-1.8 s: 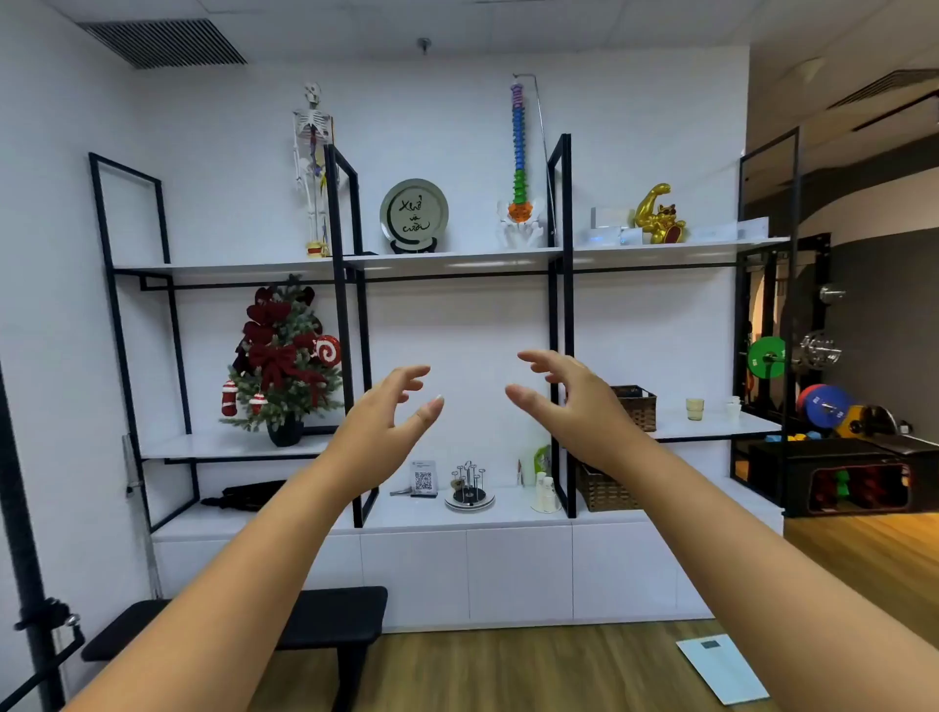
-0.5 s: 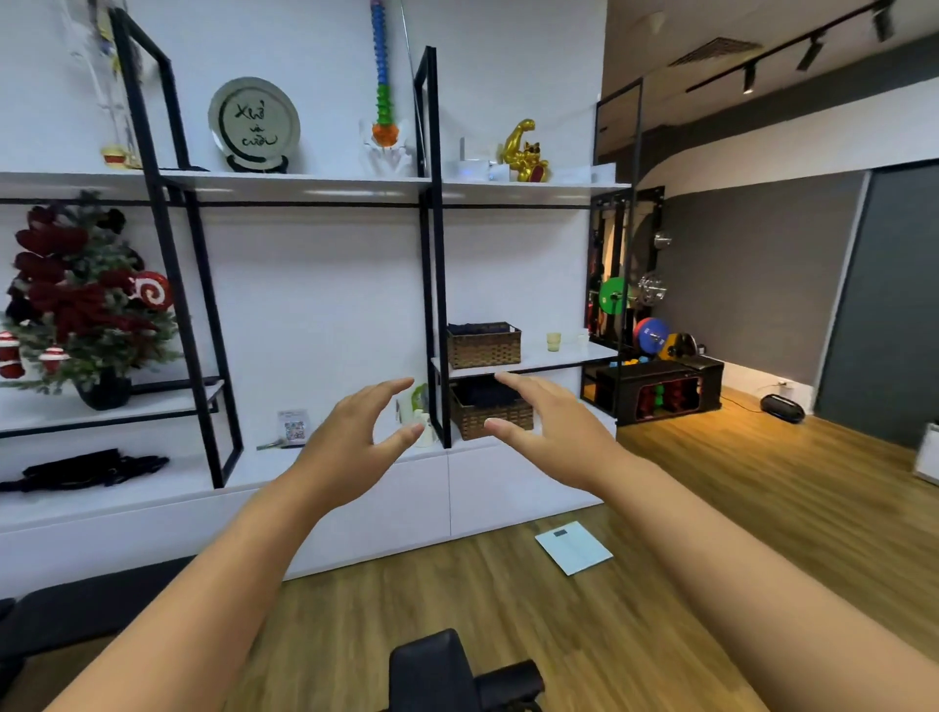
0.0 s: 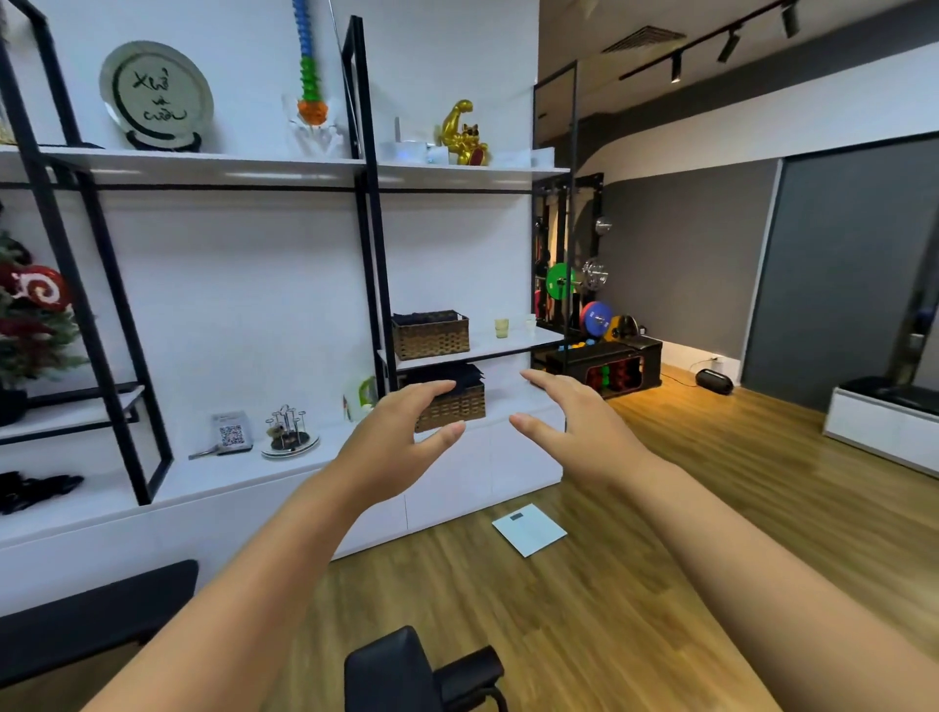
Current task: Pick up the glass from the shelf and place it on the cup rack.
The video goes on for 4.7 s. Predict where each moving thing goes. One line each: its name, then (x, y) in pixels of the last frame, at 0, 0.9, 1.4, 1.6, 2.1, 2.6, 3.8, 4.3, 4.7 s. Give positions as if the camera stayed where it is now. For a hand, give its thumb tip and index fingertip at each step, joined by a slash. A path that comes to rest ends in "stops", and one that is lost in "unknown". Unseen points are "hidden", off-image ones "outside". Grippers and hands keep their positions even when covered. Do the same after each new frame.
left hand: (459, 419)/(452, 375) (613, 375)/(598, 350) (590, 346)/(580, 328) (576, 336)/(567, 318) (552, 323)/(544, 309) (550, 313)/(543, 301) (520, 304)/(514, 298) (508, 308)/(503, 303) (507, 315)/(501, 311)
right hand: (514, 410)/(522, 364) (660, 370)/(653, 341) (627, 338)/(626, 317) (608, 326)/(608, 306) (578, 316)/(579, 301) (567, 306)/(565, 294) (533, 301)/(535, 295) (522, 303)/(522, 296) (519, 310)/(518, 303)

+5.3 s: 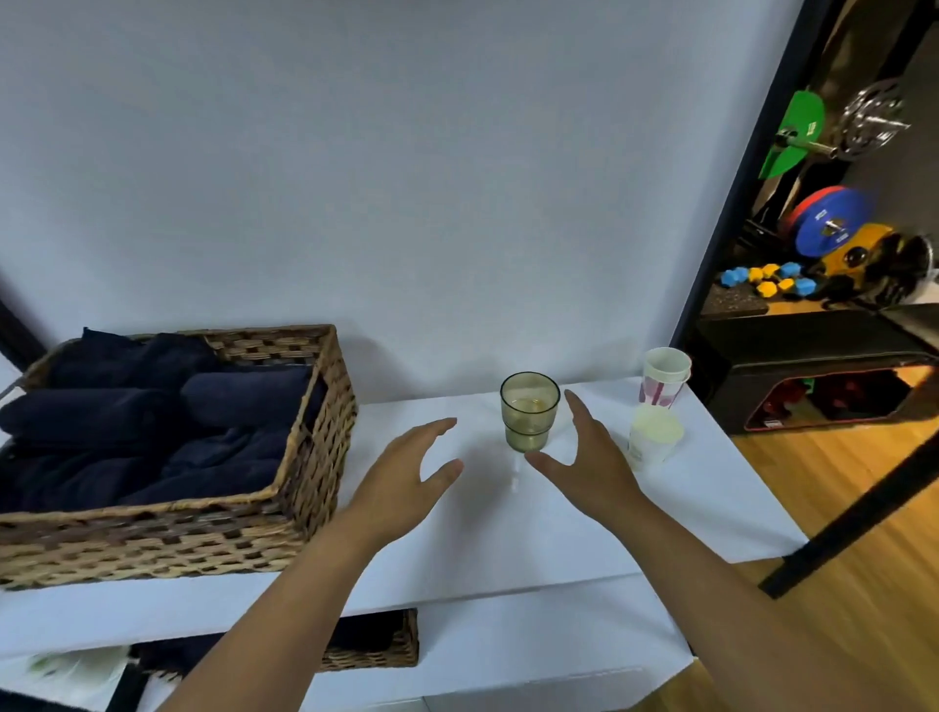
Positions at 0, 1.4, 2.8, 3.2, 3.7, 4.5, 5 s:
left hand: (456, 459)/(451, 417) (426, 473)/(408, 429) unknown
right hand: (525, 450)/(566, 391) (488, 466)/(524, 400) unknown

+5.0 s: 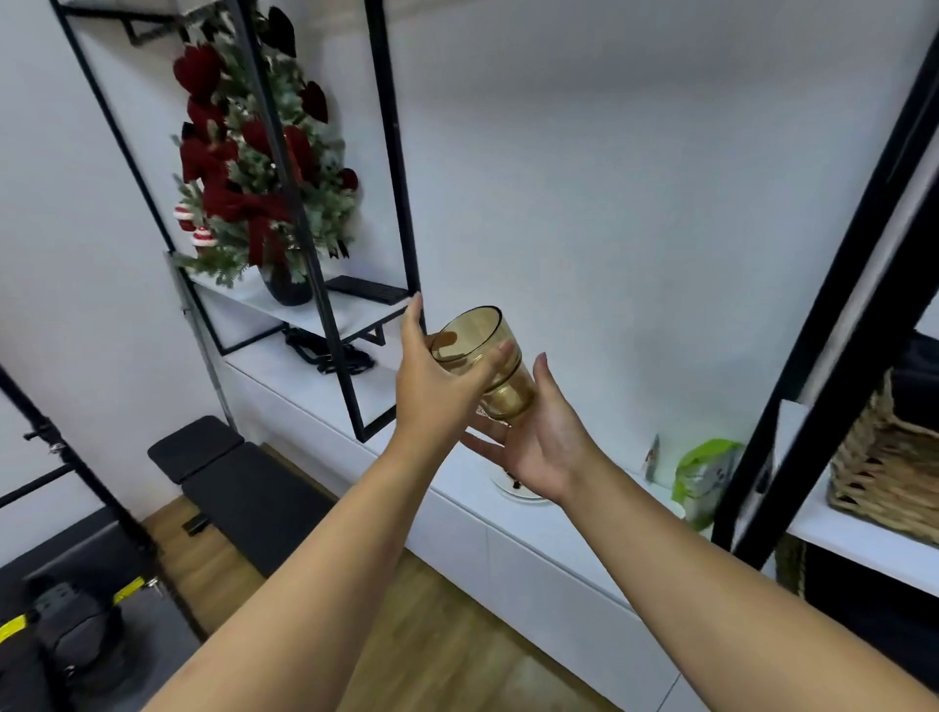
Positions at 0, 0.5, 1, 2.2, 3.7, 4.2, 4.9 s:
olive-tinted drinking glass: (484, 361) (503, 322) (527, 328) (554, 398) (535, 453) stops
left hand: (515, 344)/(428, 293) (516, 313)/(475, 296) (496, 307)/(491, 306) (537, 405)/(544, 375) (519, 463)/(528, 444) (520, 465)/(529, 446) (517, 460)/(523, 450)
right hand: (537, 353)/(479, 367) (524, 325)/(499, 323) (541, 322)/(533, 324) (543, 391)/(565, 389) (523, 458)/(537, 436) (523, 463)/(539, 441) (527, 462)/(551, 442)

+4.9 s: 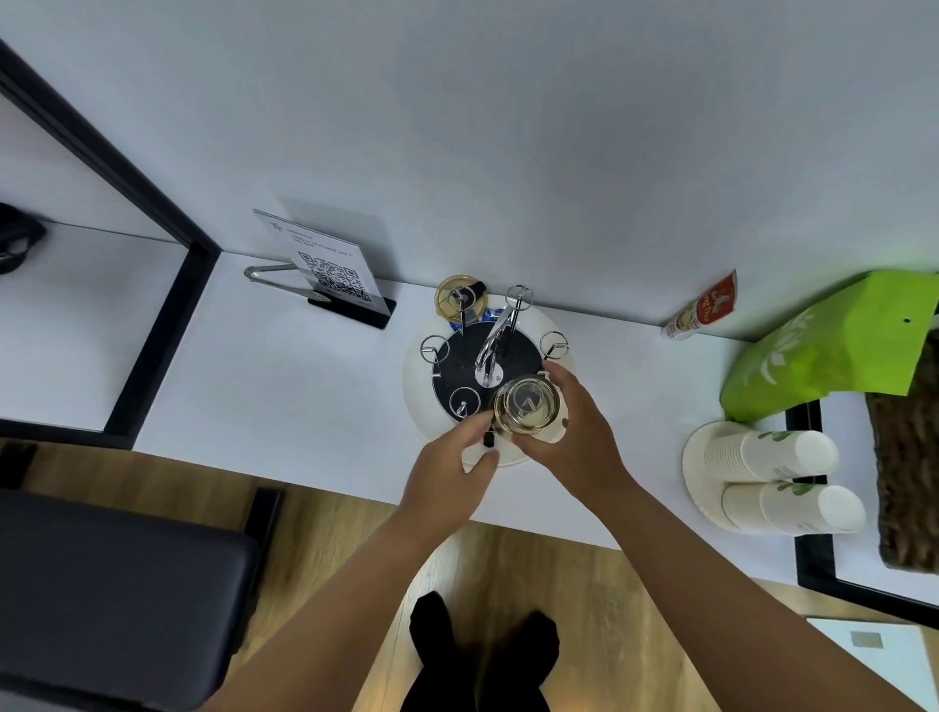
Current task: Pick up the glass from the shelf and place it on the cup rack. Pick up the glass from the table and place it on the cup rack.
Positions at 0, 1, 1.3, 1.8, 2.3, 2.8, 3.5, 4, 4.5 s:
left hand: (493, 449)/(495, 410) (484, 418)/(477, 380) (492, 430)/(477, 379) (449, 450)/(432, 374) (461, 507)/(460, 324) unknown
right hand: (511, 436)/(544, 367) (510, 431)/(542, 358) (513, 435)/(544, 350) (532, 436)/(567, 342) (611, 488)/(646, 323) unknown

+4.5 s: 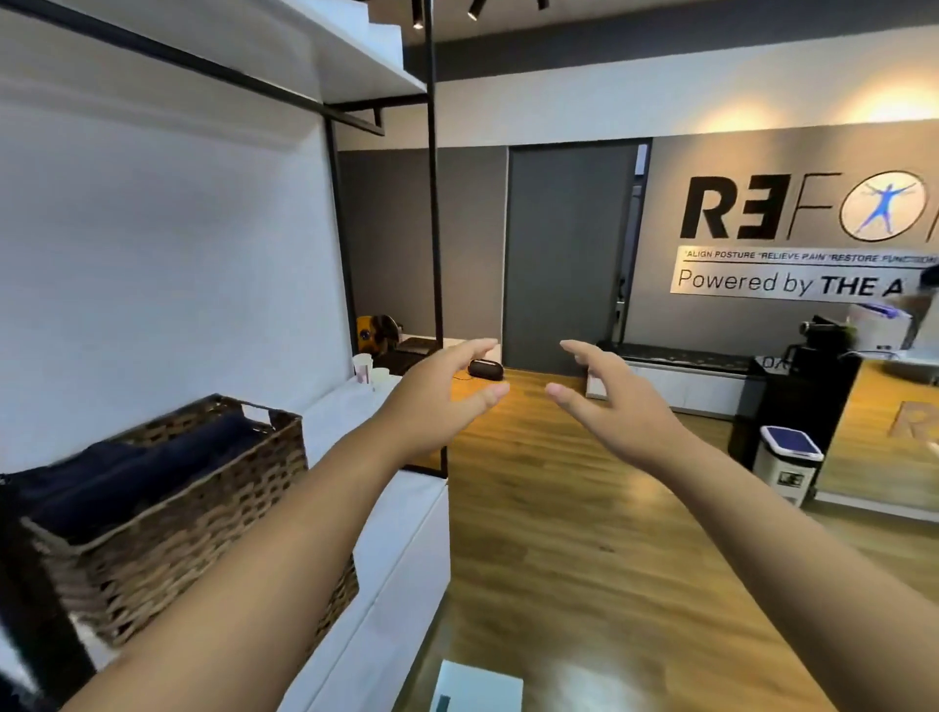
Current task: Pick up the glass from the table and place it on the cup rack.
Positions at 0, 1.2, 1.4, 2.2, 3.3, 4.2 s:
left hand: (506, 383)/(498, 335) (868, 369)/(884, 340) outside outside outside unknown
right hand: (553, 385)/(565, 341) (934, 383)/outside outside outside unknown

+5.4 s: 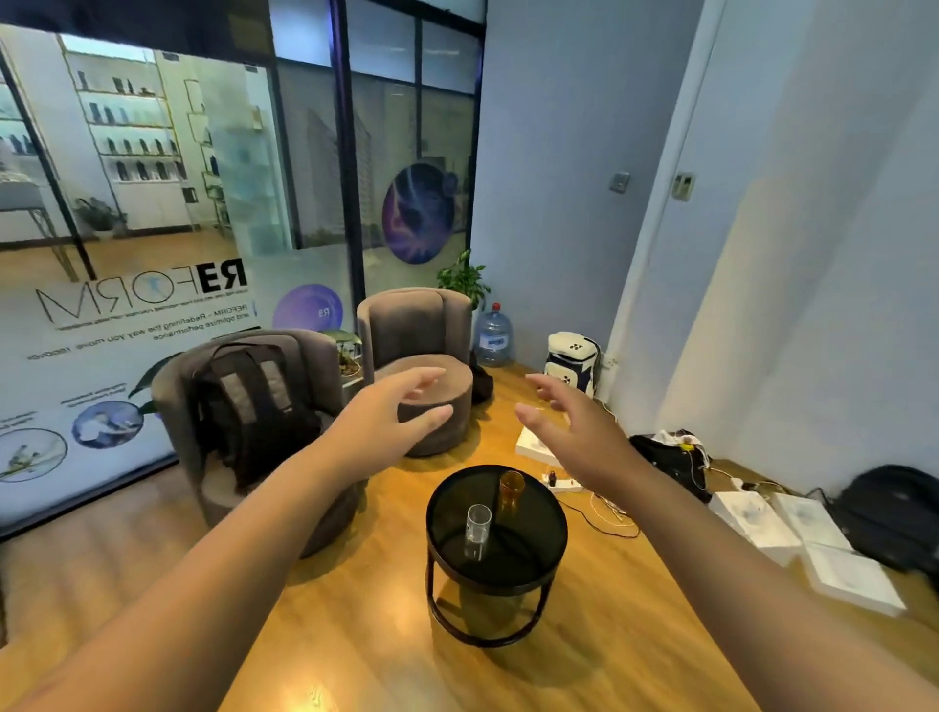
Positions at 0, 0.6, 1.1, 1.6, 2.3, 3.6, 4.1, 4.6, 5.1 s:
clear drinking glass: (477, 526) (477, 526) (477, 526) (477, 526) (477, 526) (477, 526) (480, 525) (493, 517) (535, 465)
left hand: (445, 406)/(443, 365) (439, 355)/(447, 331) (473, 310)/(478, 295) (503, 328)/(514, 315) (504, 405)/(525, 395) (470, 521)/(486, 494) (475, 530)/(485, 509) (490, 516)/(500, 498) (523, 456)/(539, 443)
right hand: (518, 398)/(525, 368) (492, 341)/(511, 327) (515, 308)/(530, 301) (543, 322)/(560, 316) (523, 394)/(543, 395) (465, 515)/(500, 511) (463, 523)/(498, 521) (478, 514)/(502, 508) (514, 462)/(544, 459)

